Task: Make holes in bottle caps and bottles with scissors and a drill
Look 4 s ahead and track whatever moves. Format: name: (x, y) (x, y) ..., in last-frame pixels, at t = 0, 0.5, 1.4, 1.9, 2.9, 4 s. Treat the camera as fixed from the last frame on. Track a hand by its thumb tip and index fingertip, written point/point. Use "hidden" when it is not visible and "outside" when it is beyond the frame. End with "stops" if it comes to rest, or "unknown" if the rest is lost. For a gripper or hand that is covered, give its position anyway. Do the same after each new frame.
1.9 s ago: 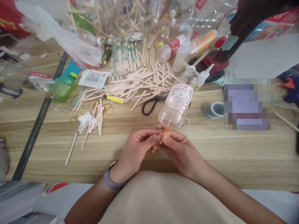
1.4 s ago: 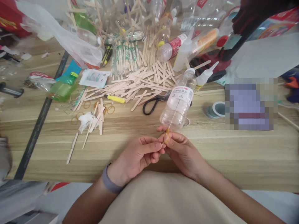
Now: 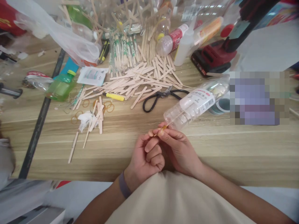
clear plastic bottle with red label, skewer and stick propeller: (196, 104) (177, 87) (154, 94) (153, 93) (153, 96) (149, 91)
yellow rubber band: (163, 128) (161, 131) (155, 137) (158, 132) (161, 135) (150, 138)
left hand: (152, 134)/(149, 137) (149, 131)/(143, 141) (156, 140)/(154, 147) (164, 135)/(158, 144) (167, 138)/(163, 146) (141, 139)/(145, 144)
right hand: (159, 131)/(156, 134) (158, 135)/(157, 147) (152, 142)/(151, 153) (157, 141)/(157, 149) (163, 133)/(169, 143) (146, 124)/(144, 111)

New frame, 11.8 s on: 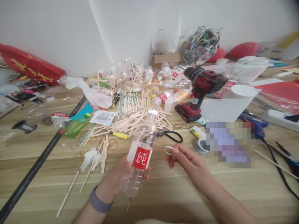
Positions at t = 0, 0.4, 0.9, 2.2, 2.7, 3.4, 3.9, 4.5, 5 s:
clear plastic bottle with red label, skewer and stick propeller: (140, 155) (127, 152) (125, 151) (140, 157) (114, 147) (130, 151) (138, 153) (143, 155) (119, 147)
white plastic pull ring on a string: (169, 151) (199, 157) hidden (167, 147) (188, 149) (220, 150) (174, 147) (170, 147) (213, 147)
yellow rubber band: (130, 200) (122, 195) (123, 193) hidden (115, 193) (128, 197) (134, 198) (136, 202) (120, 192)
left hand: (130, 160)/(145, 163) (119, 158)/(133, 159) (118, 158)/(131, 158) (130, 161)/(144, 167) (108, 156)/(122, 152) (121, 157)/(136, 155) (129, 158)/(143, 163) (133, 159)/(147, 166) (112, 155)/(125, 153)
right hand: (172, 148)/(170, 160) (202, 152)/(198, 166) unknown

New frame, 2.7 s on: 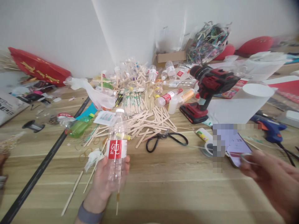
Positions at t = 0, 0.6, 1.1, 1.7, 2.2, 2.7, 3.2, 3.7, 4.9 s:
clear plastic bottle with red label, skewer and stick propeller: (117, 149) (133, 153) (141, 156) (146, 158) (122, 149) (126, 152) (142, 156) (152, 162) (133, 154)
white plastic pull ring on a string: (195, 153) (231, 156) (179, 150) (174, 151) (222, 152) (272, 162) (197, 156) (172, 151) (230, 154)
yellow rubber band: (118, 197) (130, 202) (136, 204) (138, 208) (122, 196) (125, 199) (137, 206) hidden (129, 202)
left hand: (111, 158)/(125, 154) (123, 160)/(139, 158) (131, 161)/(147, 167) (136, 163)/(151, 169) (114, 158)/(128, 155) (119, 160)/(132, 159) (133, 163)/(148, 166) (143, 166)/(157, 172) (124, 160)/(139, 161)

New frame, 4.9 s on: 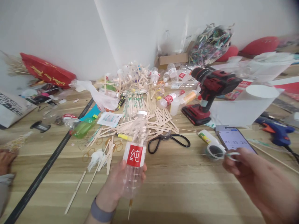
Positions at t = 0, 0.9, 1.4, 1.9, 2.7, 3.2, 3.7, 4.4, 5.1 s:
clear plastic bottle with red label, skewer and stick propeller: (135, 155) (155, 154) (130, 144) (136, 154) (153, 165) (142, 160) (128, 154) (148, 160) (150, 163)
white plastic pull ring on a string: (233, 156) (183, 154) (213, 156) (247, 158) (175, 155) (212, 160) (198, 157) (179, 152) (190, 158)
yellow rubber band: (131, 202) (141, 206) (126, 193) (129, 203) (140, 217) (129, 210) (125, 202) hidden hidden
left hand: (126, 160)/(141, 162) (145, 161)/(159, 170) (123, 151)/(137, 154) (126, 160)/(141, 165) (143, 168)/(158, 175) (129, 163)/(144, 168) (118, 160)/(134, 157) (137, 163)/(153, 170) (137, 166)/(152, 172)
right hand: (237, 148)/(232, 161) (182, 147)/(182, 159) unknown

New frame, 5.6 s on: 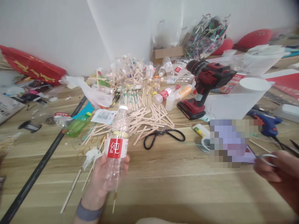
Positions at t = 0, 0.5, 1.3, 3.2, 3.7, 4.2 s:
clear plastic bottle with red label, skewer and stick propeller: (117, 147) (126, 150) (148, 160) hidden hidden (116, 164)
white plastic pull ring on a string: (211, 152) (245, 152) (169, 147) (179, 162) (199, 165) (288, 165)
yellow rubber band: (115, 195) (123, 197) (136, 212) hidden hidden hidden
left hand: (107, 156)/(123, 151) (116, 157)/(132, 154) (135, 163)/(152, 170) unknown

